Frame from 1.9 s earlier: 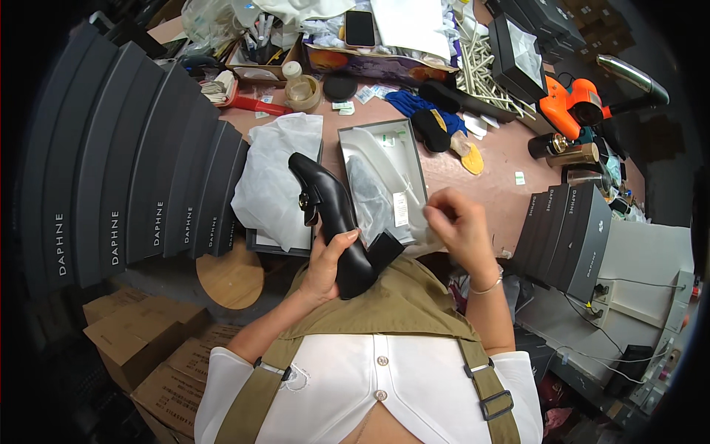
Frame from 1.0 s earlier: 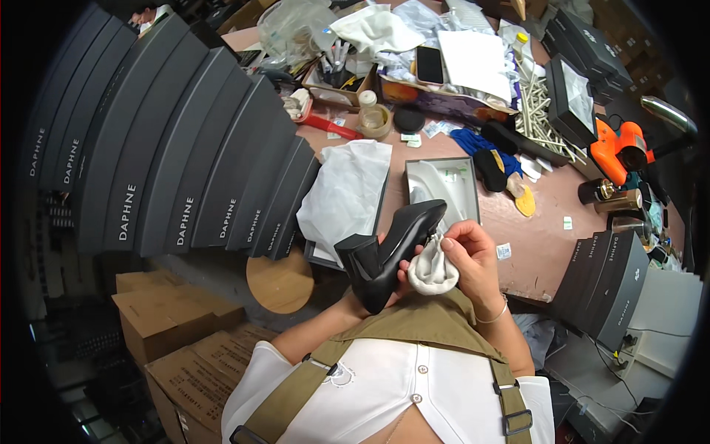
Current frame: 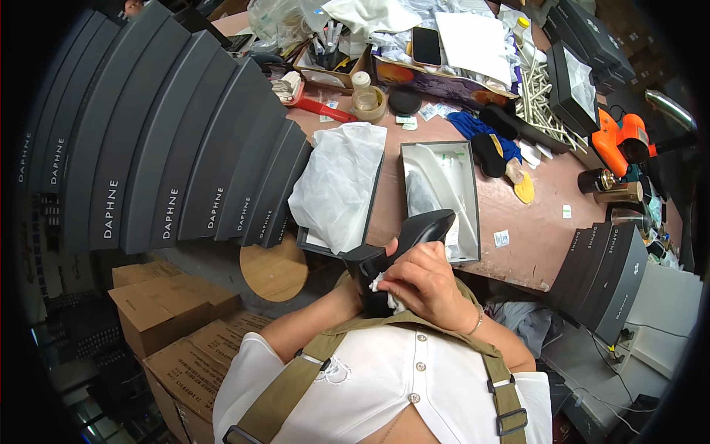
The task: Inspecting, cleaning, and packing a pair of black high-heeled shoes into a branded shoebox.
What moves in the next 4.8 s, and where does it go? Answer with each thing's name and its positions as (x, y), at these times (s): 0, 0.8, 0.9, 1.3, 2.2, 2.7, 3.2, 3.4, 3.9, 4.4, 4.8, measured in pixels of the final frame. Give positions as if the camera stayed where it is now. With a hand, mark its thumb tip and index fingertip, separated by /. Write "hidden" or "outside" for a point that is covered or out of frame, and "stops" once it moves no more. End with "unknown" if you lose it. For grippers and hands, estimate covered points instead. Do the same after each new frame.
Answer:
black high-heeled shoe: (390, 253) (379, 273) (379, 273) (379, 267) (379, 268) (379, 269) (389, 239) (378, 243) (385, 240) (393, 228) (396, 229)
white cleaning cloth: (386, 291) (404, 282) (413, 282) (391, 297) (388, 305) (405, 307) (442, 263) (441, 277) (427, 284) (423, 291) (421, 287)
left hand: (390, 241)/(419, 255) (396, 248)/(420, 260) (395, 249)/(418, 259) (399, 251)/(419, 259) (400, 254)/(419, 263) (394, 255)/(413, 263) (375, 225)/(400, 223) (381, 233)/(385, 220) (405, 252)/(381, 221) (411, 268)/(380, 222) (413, 269)/(383, 223)
right hand: (385, 284)/(393, 277) (396, 251)/(407, 251) (404, 256)/(413, 255) (385, 278)/(394, 274) (384, 284)/(393, 278) (395, 286)/(404, 281) (443, 245)/(446, 246) (437, 271)/(443, 270) (427, 294)/(436, 290) (424, 292)/(430, 288) (424, 289)/(429, 284)

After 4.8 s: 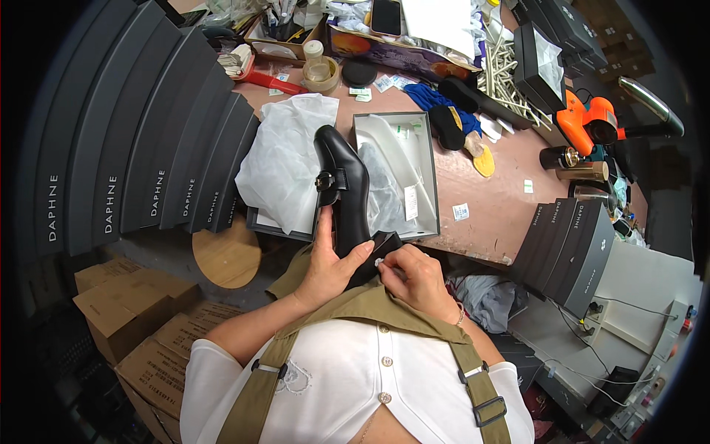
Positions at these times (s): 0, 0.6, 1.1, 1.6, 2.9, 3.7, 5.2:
black high-heeled shoe: (348, 202) (337, 196) (334, 191) (282, 133) stops
white cleaning cloth: (379, 264) (370, 256) (467, 166) (472, 163) stops
white shoe dust bag: (383, 189) (383, 189) (383, 189) (382, 176) (318, 194) (368, 242) (390, 157)
left hand: (369, 245)/(335, 197) (357, 235)/(324, 190) (345, 211)/(322, 176) (359, 202)/(337, 161) (241, 151)/(270, 139) (305, 258)/(303, 241) (331, 177)/(363, 171)
right hand: (382, 266)/(388, 261) (375, 258)/(382, 254) (475, 145)/(479, 139) (380, 198)/(399, 175) (397, 231)/(387, 226) (425, 263)/(414, 226) (379, 201)/(377, 189)

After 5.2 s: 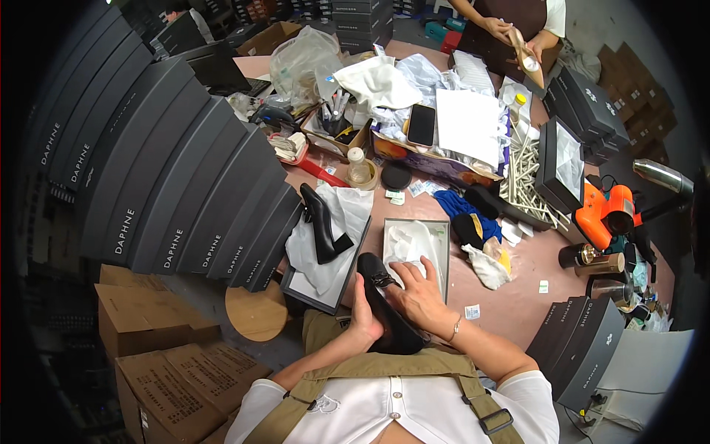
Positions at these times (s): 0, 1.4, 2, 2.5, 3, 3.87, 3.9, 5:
black high-heeled shoe: (385, 305) (340, 270) (345, 306) (394, 350) (387, 375) (376, 355) (376, 352) (306, 310)
left hand: (354, 271)/(384, 268) (301, 255)/(339, 247) (313, 279)/(318, 223) (367, 404)/(362, 363) outside/(341, 420) (356, 407)/(341, 388) (354, 404)/(340, 383) (275, 278)/(292, 266)
right hand: (391, 297)/(390, 287) (378, 289)/(370, 281) (354, 288)/(341, 263) (429, 351)/(374, 341) (420, 429)/(360, 411) (378, 379)/(337, 360) (374, 370)/(336, 356) (361, 337)/(350, 324)

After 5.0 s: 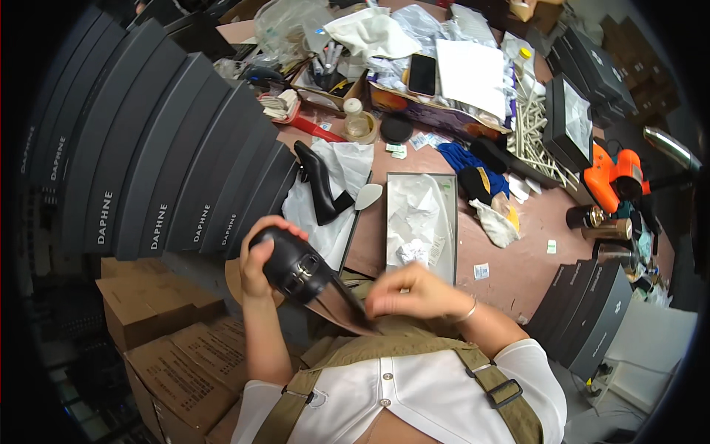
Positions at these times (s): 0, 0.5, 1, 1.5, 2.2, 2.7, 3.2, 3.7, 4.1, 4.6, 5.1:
black high-heeled shoe: (308, 280) (339, 271) (349, 261) (361, 267) (357, 262) (367, 262) (368, 264) (364, 255) (345, 251) (368, 248) (359, 210)
white cardboard toe insert: (367, 196) (374, 248) (361, 312) (366, 277) (357, 258) hidden hidden hidden hidden hidden hidden
crumpled white paper wad: (415, 253) (415, 253) (415, 253) (415, 253) (416, 260) (378, 273) (377, 270) hidden hidden hidden hidden
black polishing cloth: (474, 184) (474, 184) (474, 184) (474, 184) (474, 184) (474, 184) (474, 184) (474, 184) (474, 184) (474, 184) (480, 168)
left hand: (271, 247)/(290, 231) (299, 237)/(333, 233) (318, 230)/(360, 232) (333, 243)/(368, 247) (327, 235)/(366, 239) (358, 250)/(366, 240) (337, 249)/(374, 245) (346, 239)/(374, 238) (323, 225)/(370, 217) (350, 258)/(374, 247) (369, 232)/(364, 214)
right hand: (371, 305)/(358, 291) (384, 234)/(378, 232) (390, 309)/(378, 298) (388, 295)/(380, 281) (415, 262)/(414, 256) (382, 286)/(384, 262) (384, 271)/(387, 242) (381, 257)/(382, 208) (379, 317)/(374, 280) (399, 305)/(392, 275) (469, 182)/(479, 169)

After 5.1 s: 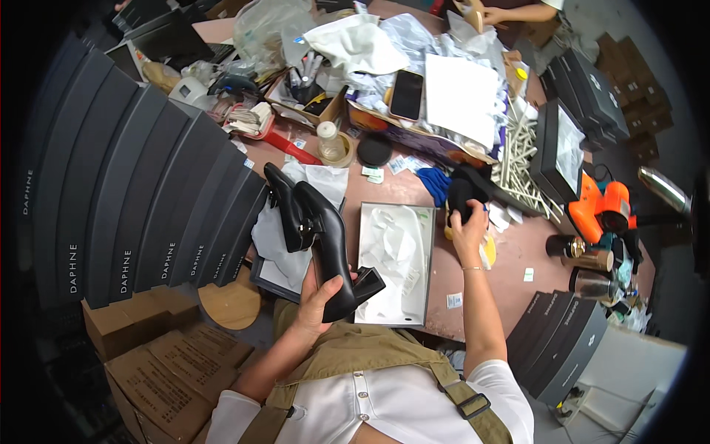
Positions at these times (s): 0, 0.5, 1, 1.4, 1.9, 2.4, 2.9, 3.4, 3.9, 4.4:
black high-heeled shoe: (332, 250) (301, 233) (324, 254) (344, 261) (337, 273) (332, 285) (335, 301) (315, 310) (319, 275) (295, 276)
black polishing cloth: (464, 198) (377, 151) (365, 274) (381, 284) (496, 255) (407, 259) (366, 308) (335, 304) (302, 329) (327, 338)
left hand: (340, 276)/(337, 251) (314, 250)/(310, 231) (338, 274)/(328, 251) (353, 287)/(349, 260) (329, 278)/(345, 270) (346, 302)/(340, 276) (317, 287)/(354, 286) (315, 303)/(347, 287) (300, 290)/(345, 270) (273, 299)/(321, 263)
right hand: (451, 212)/(463, 199) (391, 170)/(387, 147) (362, 281)/(362, 273) (380, 290)/(382, 284) (496, 257)/(501, 242) (405, 263)/(404, 253) (385, 306)/(377, 291) (356, 328)/(334, 319) (318, 346)/(302, 328) (345, 352)/(326, 340)

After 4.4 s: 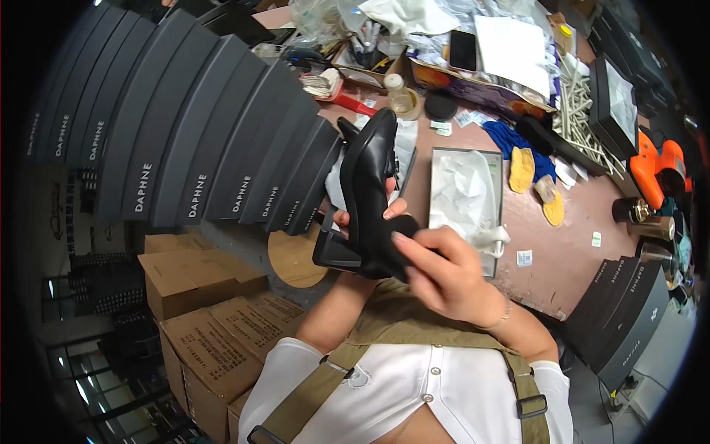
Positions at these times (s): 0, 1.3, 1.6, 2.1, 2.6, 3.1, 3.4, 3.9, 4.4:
black high-heeled shoe: (366, 194) (438, 202) (451, 213) (446, 209) (546, 215) (560, 251) (526, 252) hidden hidden
white shoe dust bag: (461, 194) (461, 194) (461, 194) (461, 194) (467, 201) (507, 153) (507, 186) (541, 238) (538, 244)
black polishing cloth: (394, 242) (532, 196) (532, 196) (532, 196) (532, 196) (532, 196) (532, 196) hidden hidden
left hand: (342, 219)/(392, 181) (430, 235)/(416, 199) (430, 253)/(424, 206) (433, 243)/(429, 215) (433, 164)/(434, 171) (469, 165)/(484, 139) (471, 239)/(505, 217) (491, 310)/(513, 309) (500, 337)/(521, 337)
right hand: (412, 273)/(393, 248) (444, 237)/(457, 195) (462, 253)/(452, 208) (436, 285)/(458, 236) (574, 263)/(556, 242) (604, 309)/(573, 271) (551, 272)/(533, 263) (532, 263)/(525, 240) (504, 303)/(506, 281)

